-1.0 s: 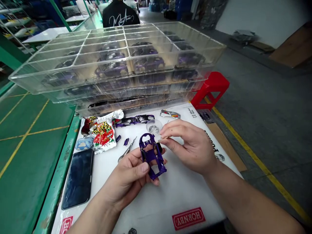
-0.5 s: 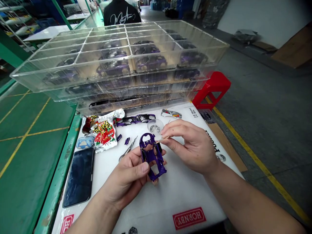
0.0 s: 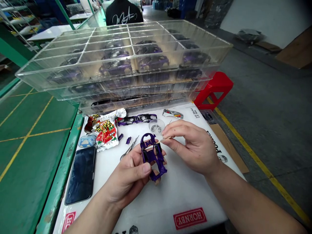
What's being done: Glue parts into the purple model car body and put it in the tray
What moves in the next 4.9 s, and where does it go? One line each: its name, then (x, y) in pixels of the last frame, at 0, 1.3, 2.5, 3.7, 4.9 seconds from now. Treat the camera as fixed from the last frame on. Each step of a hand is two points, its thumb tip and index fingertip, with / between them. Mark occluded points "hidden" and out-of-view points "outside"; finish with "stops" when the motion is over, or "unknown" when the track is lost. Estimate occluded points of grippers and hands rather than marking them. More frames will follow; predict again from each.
purple model car body: (153, 156) (154, 150) (158, 144) (154, 143) (151, 141)
thin wooden toothpick: (162, 140) (171, 176) stops
left hand: (155, 166)/(158, 148) (151, 159)/(157, 141) (151, 151)/(152, 162) (149, 147)/(146, 147) (145, 144)/(142, 146)
right hand: (161, 139)/(163, 140) (158, 142)/(162, 147) (162, 138)/(165, 135) (160, 134)/(155, 126) (159, 137)/(156, 125)

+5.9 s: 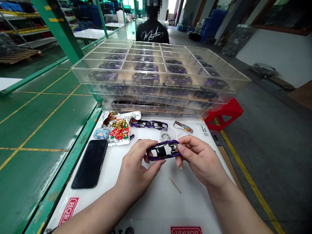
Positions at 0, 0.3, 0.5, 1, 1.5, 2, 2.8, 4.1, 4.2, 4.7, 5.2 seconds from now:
purple model car body: (163, 150) (163, 151) (164, 151) (172, 158) (174, 161) (176, 164) (166, 152) (188, 32) (179, 43) (179, 53) hidden
left hand: (164, 158)/(160, 145) (165, 160)/(160, 146) (165, 160)/(158, 146) (170, 170)/(164, 152) (171, 173)/(166, 155) (172, 178)/(169, 158) (163, 161)/(156, 143) (167, 168)/(171, 159) (170, 171)/(173, 160) (173, 174)/(175, 164) (179, 195)/(165, 189)
right hand: (179, 146)/(177, 144) (179, 146)/(175, 143) (183, 151)/(177, 141) (171, 174)/(171, 147) (173, 178)/(174, 151) (173, 176)/(176, 153) (178, 160)/(176, 140) (198, 15)/(200, 20) (186, 25)/(188, 31) (174, 36)/(180, 40) (142, 114)/(142, 115)

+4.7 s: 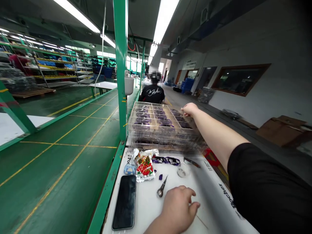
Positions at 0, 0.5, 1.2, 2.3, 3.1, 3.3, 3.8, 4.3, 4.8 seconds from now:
red and silver foil snack packet: (144, 168) (144, 168) (146, 170) (187, 197) (190, 198) (192, 197) (192, 200) (192, 201) (190, 199)
left hand: (200, 206)/(197, 197) (212, 219)/(198, 219) (197, 213)/(192, 214) (183, 199)/(187, 192) (181, 196)/(190, 192) (192, 199)/(193, 194) (187, 198)/(192, 195) (187, 200)/(193, 197) (187, 199)/(190, 196)
right hand: (179, 106)/(182, 107) (166, 152)/(166, 153) (145, 161)/(155, 158) unknown

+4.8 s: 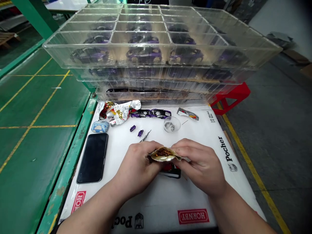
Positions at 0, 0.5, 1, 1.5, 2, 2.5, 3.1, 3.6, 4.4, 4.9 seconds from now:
red and silver foil snack packet: (166, 162) (169, 167) (171, 172) (174, 169) (175, 160) (171, 158) (170, 162) (172, 167) stops
left hand: (162, 160)/(168, 157) (174, 166)/(171, 159) (176, 171)/(174, 165) (176, 166)/(173, 164) (172, 159)/(164, 153) (162, 150)/(155, 155) (174, 163)/(173, 156) (177, 167)/(177, 160) (177, 165)/(173, 163) (179, 169)/(175, 166)
right hand: (171, 155)/(167, 155) (177, 154)/(178, 159) (178, 161)/(180, 163) (184, 153)/(181, 152) (187, 149)/(187, 147) (178, 150)/(179, 150) (178, 155)/(176, 159) (174, 161)/(179, 161) (176, 155)/(183, 163) (178, 159)/(180, 161)

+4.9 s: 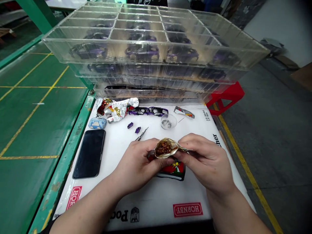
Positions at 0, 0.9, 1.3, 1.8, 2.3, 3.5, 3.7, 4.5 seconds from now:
red and silver foil snack packet: (169, 159) (172, 167) (171, 163) (170, 163) (170, 164) hidden hidden hidden
left hand: (175, 162)/(171, 160) (181, 168)/(178, 169) (177, 166)/(173, 169) (177, 165)/(169, 168) (169, 161)/(171, 168) unknown
right hand: (174, 152)/(175, 153) (177, 158)/(180, 156) (176, 157)/(180, 157) (175, 156)/(177, 153) (173, 156)/(176, 152) unknown

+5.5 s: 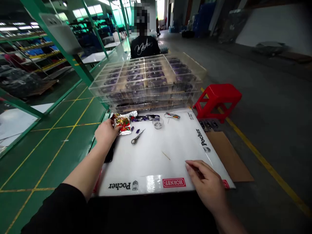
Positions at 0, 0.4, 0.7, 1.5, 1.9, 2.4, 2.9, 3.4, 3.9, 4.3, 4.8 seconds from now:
left hand: (121, 126)/(114, 127) (123, 127)/(118, 129) (118, 134)/(114, 138) (139, 126)/(133, 136) (136, 127)/(136, 129) (138, 138)/(136, 140) (138, 139)/(137, 140) (140, 134)/(136, 137) (137, 127)/(133, 133) (137, 126)/(132, 133) (136, 123)/(129, 132)
right hand: (187, 166)/(185, 164) (185, 166)/(183, 165) (185, 165)/(184, 165) (164, 124)/(163, 126) (164, 127)/(161, 125) (169, 122)/(166, 121) (170, 114)/(169, 119) (147, 62)/(153, 67) (144, 61)/(152, 67) (142, 66)/(151, 69) (138, 41)/(145, 57)

